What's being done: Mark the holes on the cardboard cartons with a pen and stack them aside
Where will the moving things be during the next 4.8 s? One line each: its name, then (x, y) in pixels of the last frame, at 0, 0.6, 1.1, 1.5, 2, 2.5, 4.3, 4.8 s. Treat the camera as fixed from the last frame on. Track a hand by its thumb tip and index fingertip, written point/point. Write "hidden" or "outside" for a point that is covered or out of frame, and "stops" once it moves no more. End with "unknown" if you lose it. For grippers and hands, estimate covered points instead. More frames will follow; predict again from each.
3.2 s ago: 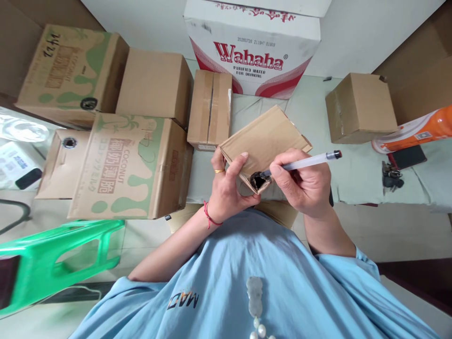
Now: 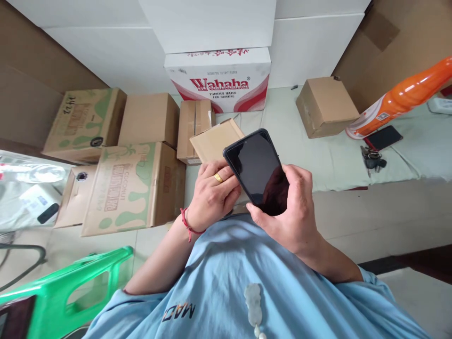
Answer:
plain brown cardboard carton: (215, 146) (224, 156) (213, 161) (205, 163) (204, 168) (267, 162) (338, 156) (338, 156)
black smartphone: (258, 173) (282, 172) (285, 181) (269, 175) stops
narrow taped cardboard carton: (194, 124) (194, 124) (194, 124) (194, 124) (194, 124) (194, 124) (214, 162) (215, 171)
left hand: (240, 182)/(245, 185) (234, 186)/(245, 180) (221, 193)/(222, 184) (212, 194)/(207, 180) (188, 197)/(174, 181) (195, 202)/(189, 179) (198, 188)/(195, 178) (192, 193)/(206, 190)
right hand: (250, 201)/(277, 165) (269, 192)/(295, 164) (279, 195)/(295, 181) (263, 187)/(267, 166) (247, 156)/(246, 159) (297, 167)/(284, 166) (275, 179)/(275, 181) (250, 189)/(253, 192)

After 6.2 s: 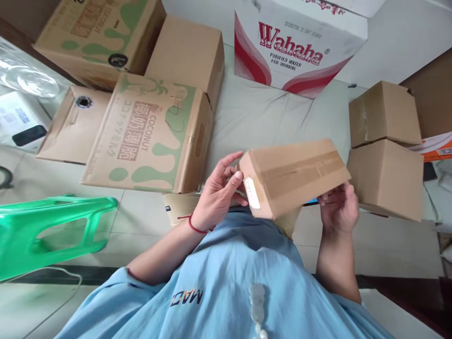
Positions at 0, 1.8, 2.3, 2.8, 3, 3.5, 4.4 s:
narrow taped cardboard carton: (295, 178) (293, 176) (288, 179) (279, 173) (277, 177) (288, 183) (271, 162)
right hand: (349, 186)/(333, 179) (346, 192)/(351, 182) (334, 180)/(335, 176) (344, 191)/(340, 177) (333, 207)/(338, 185) (313, 226)/(336, 201) (280, 216)/(277, 196)

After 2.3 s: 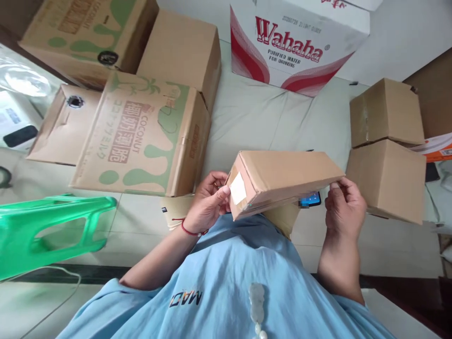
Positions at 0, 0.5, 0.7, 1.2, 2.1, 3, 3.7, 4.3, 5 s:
pen: (307, 153) (307, 153) (307, 153) (307, 153) (307, 153) (307, 153) (301, 156) (291, 186) (346, 192)
black smartphone: (309, 198) (309, 198) (309, 198) (309, 198) (309, 198) (308, 178) (320, 178) stops
narrow taped cardboard carton: (284, 183) (275, 175) (271, 180) (273, 184) (251, 162) (240, 157) (248, 160) (241, 162) (245, 156)
left hand: (232, 186)/(226, 184) (227, 189)/(220, 187) (224, 185)/(217, 182) (214, 174)/(216, 182) (277, 194)/(281, 164) (264, 200)/(278, 185) (259, 212)/(263, 206) (253, 216)/(245, 208) (258, 209)/(250, 197)
right hand: (332, 182)/(334, 177) (342, 194)/(339, 179) (331, 211)/(336, 189) (310, 231)/(333, 206) (277, 219)/(274, 199) (302, 190)/(323, 175) (304, 158)/(296, 157) (292, 184)/(286, 170) (323, 180)/(333, 187)

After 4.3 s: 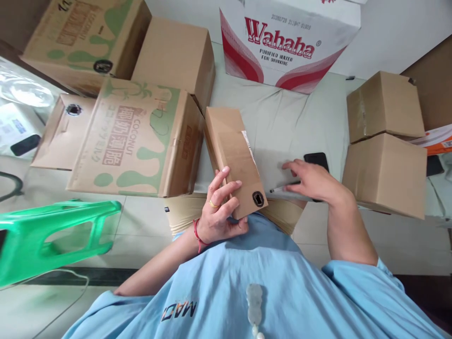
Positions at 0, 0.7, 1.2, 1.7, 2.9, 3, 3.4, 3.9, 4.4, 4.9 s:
pen: (288, 185) (337, 187) (296, 203) (291, 192) (276, 189) (273, 189) (281, 185) (283, 193) (280, 199) (284, 179)
narrow taped cardboard carton: (235, 162) (238, 155) (244, 149) (240, 150) (237, 149) (238, 149) (238, 149) (237, 149) (238, 149) (242, 146)
left hand: (249, 215)/(239, 207) (253, 208)/(244, 196) (262, 204)/(247, 190) (259, 205)/(245, 192) (254, 204)/(240, 190) (255, 204)/(240, 189) (255, 204)/(241, 190) (255, 204)/(241, 190) (255, 205)/(240, 189) (257, 198)/(245, 186)
right hand: (289, 183)/(283, 169) (317, 176)/(328, 184) (268, 195)/(269, 192) (260, 189)/(260, 193) (252, 189)/(252, 190) (250, 188)/(251, 189) (257, 185)/(259, 187) (261, 190)/(263, 193) (259, 196)/(260, 197) (286, 172)/(281, 165)

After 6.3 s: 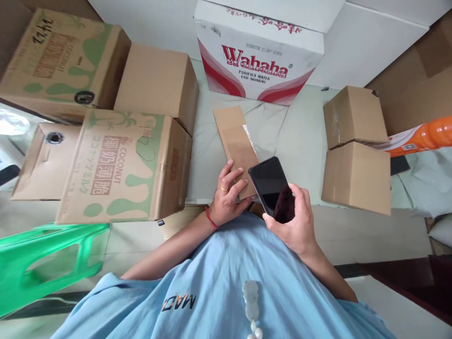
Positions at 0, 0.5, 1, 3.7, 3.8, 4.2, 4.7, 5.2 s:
black smartphone: (273, 189) (267, 194) (295, 179) (284, 184) stops
narrow taped cardboard carton: (236, 146) (237, 141) (239, 150) (315, 118) stops
green-printed coconut carton: (124, 166) (124, 166) (124, 166) (124, 166) (124, 166) (124, 166) (185, 164) (231, 143)
right hand: (266, 211)/(286, 183) (258, 213)/(280, 185) (283, 194)/(304, 180) (320, 166)/(317, 165) (312, 171)/(305, 173) (246, 181)/(241, 174) (239, 185)/(235, 167) (271, 173)/(271, 171)

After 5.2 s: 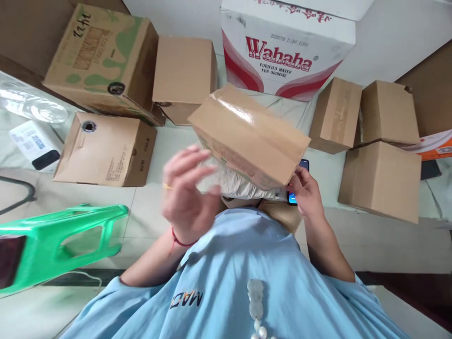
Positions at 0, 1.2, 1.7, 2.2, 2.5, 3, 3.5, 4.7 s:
green-printed coconut carton: (249, 137) (284, 152) (251, 151) (246, 139) (253, 142) (254, 173) (262, 173) (242, 160)
left hand: (219, 191)/(215, 173) (220, 200)/(217, 169) (180, 166)/(173, 169) (168, 165)/(173, 174) (157, 173)/(167, 180) (184, 185)/(189, 180) (221, 230)/(233, 206) (190, 170)/(181, 148)
right hand: (289, 170)/(287, 168) (328, 182)/(319, 163) (291, 199)/(302, 180) (274, 195)/(271, 180) (282, 199)/(303, 167) (288, 196)/(291, 165) (305, 179)/(301, 169) (306, 176)/(299, 160)

